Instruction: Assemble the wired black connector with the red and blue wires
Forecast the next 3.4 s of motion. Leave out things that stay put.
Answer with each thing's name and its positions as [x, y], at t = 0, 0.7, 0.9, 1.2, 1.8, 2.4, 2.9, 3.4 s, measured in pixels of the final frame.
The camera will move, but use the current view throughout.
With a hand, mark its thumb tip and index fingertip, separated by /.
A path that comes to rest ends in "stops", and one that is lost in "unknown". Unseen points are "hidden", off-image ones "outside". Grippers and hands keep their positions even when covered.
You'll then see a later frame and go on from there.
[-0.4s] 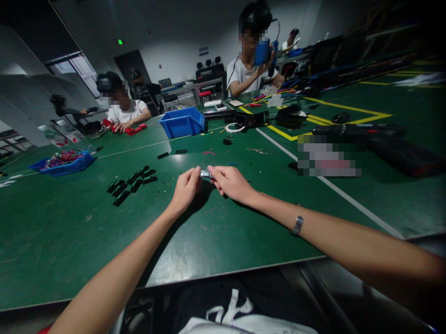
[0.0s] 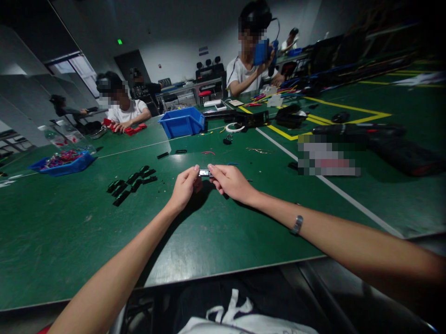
right hand: [209, 166]/[213, 183] [209, 166]/[213, 183] [209, 166]/[212, 183] [211, 163]/[213, 181] [208, 167]/[205, 171] [206, 170]/[206, 176] [204, 174]/[204, 172] [204, 176]/[203, 172]

